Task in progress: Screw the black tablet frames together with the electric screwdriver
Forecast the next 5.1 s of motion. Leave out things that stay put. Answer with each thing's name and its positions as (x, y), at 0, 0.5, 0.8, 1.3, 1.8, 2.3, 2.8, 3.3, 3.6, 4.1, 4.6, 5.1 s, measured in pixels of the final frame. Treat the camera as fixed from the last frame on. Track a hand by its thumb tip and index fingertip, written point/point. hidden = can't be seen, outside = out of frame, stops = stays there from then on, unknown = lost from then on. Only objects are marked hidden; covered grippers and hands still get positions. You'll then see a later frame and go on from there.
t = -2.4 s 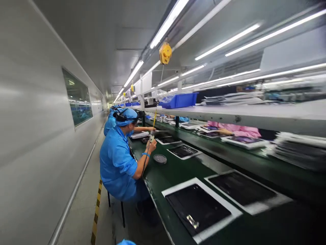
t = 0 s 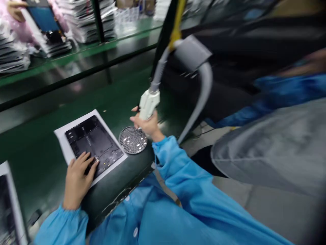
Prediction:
white electric screwdriver: (149, 104) (145, 103) (149, 103) (150, 102) (148, 104) (151, 103) (150, 103) (144, 104) (150, 103) (128, 123) (117, 137) (114, 143)
black tablet frame on white sheet: (94, 146) (93, 145) (95, 145) (96, 145) (94, 146) (96, 145) (95, 146) (93, 147) (94, 147) (101, 143) (99, 143) (98, 144)
left hand: (98, 163)/(96, 158) (96, 162)/(93, 157) (97, 162)/(95, 157) (97, 162)/(96, 158) (96, 163)/(95, 159) (96, 162)/(95, 159) (98, 162)/(93, 158) (94, 161)/(91, 161) (97, 159)/(95, 160) (110, 164)/(111, 165) (111, 163)/(110, 166) (110, 162)/(108, 167)
right hand: (131, 117)/(134, 111) (127, 116)/(130, 111) (131, 117)/(132, 110) (131, 117)/(134, 111) (130, 117)/(132, 112) (132, 118)/(134, 112) (131, 117)/(133, 112) (129, 117)/(130, 111) (129, 120)/(131, 111) (106, 145)/(110, 132) (95, 162)/(97, 149) (92, 169)/(95, 152)

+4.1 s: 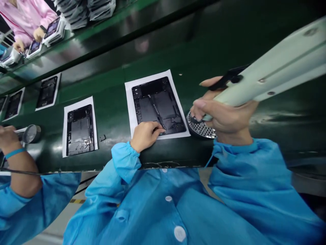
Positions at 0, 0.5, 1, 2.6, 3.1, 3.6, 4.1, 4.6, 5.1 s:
white electric screwdriver: (273, 70) (211, 97) (195, 104) (194, 104) outside outside outside outside (199, 94)
left hand: (162, 130)/(162, 131) (163, 130)/(159, 132) (161, 128)/(158, 131) (161, 127)/(159, 130) (162, 129)/(156, 128) (162, 126)/(155, 127) (163, 127)/(155, 127) (161, 127)/(155, 127) (154, 115)/(147, 117)
right hand: (192, 101)/(201, 87) (160, 117)/(168, 105) (153, 123)/(161, 109) (154, 123)/(160, 128) (234, 81)/(251, 67) (245, 80)/(262, 68) (238, 82)/(255, 72) (239, 81)/(257, 70) (151, 118)/(157, 106)

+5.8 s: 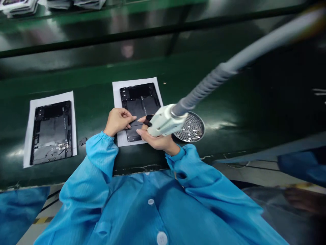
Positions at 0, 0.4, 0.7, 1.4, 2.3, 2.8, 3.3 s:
white electric screwdriver: (167, 120) (292, 75) (270, 77) (256, 79) (177, 103) (166, 110) (208, 95)
black tablet frame on white sheet: (142, 110) (140, 112) (139, 113) (138, 112) (141, 112) (139, 113) (135, 107)
left hand: (137, 118)/(132, 120) (135, 116)/(129, 119) (134, 116)/(129, 118) (134, 116)/(129, 118) (123, 111)/(118, 115) (127, 120)/(117, 127) (117, 106)/(113, 105)
right hand: (133, 132)/(140, 129) (212, 92)/(226, 84) (208, 89)/(218, 83) (204, 92)/(213, 85) (141, 119)/(145, 109) (137, 123)/(142, 116) (161, 114)/(173, 102)

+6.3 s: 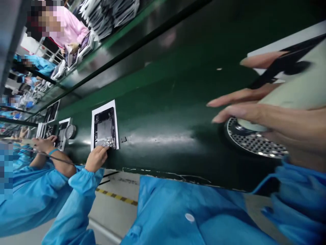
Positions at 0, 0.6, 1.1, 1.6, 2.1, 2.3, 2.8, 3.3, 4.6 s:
black tablet frame on white sheet: (105, 129) (103, 124) (108, 118) (149, 110) (159, 108) (158, 108) (158, 108) (161, 109) (160, 112)
left hand: (105, 151)/(109, 148) (102, 146)/(105, 144) (114, 138)/(115, 135) (167, 128)/(170, 124) (171, 133)/(168, 129) (167, 135)/(166, 135) (178, 115)/(175, 113) (174, 121)/(172, 122) (171, 130)/(171, 131)

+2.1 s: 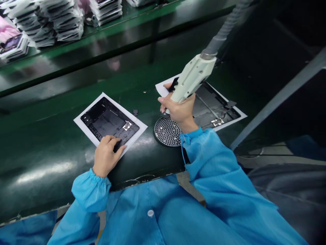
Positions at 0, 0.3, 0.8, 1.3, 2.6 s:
white electric screwdriver: (193, 78) (188, 80) (188, 82) (200, 78) (180, 97)
left hand: (124, 144)/(122, 141) (121, 147)/(121, 146) (128, 128)/(126, 126) (124, 133)/(123, 134) (124, 141)/(125, 142)
right hand: (157, 97)/(162, 87) (157, 99)/(162, 91) (155, 101)/(163, 93) (159, 101)/(166, 92) (145, 119)/(151, 104)

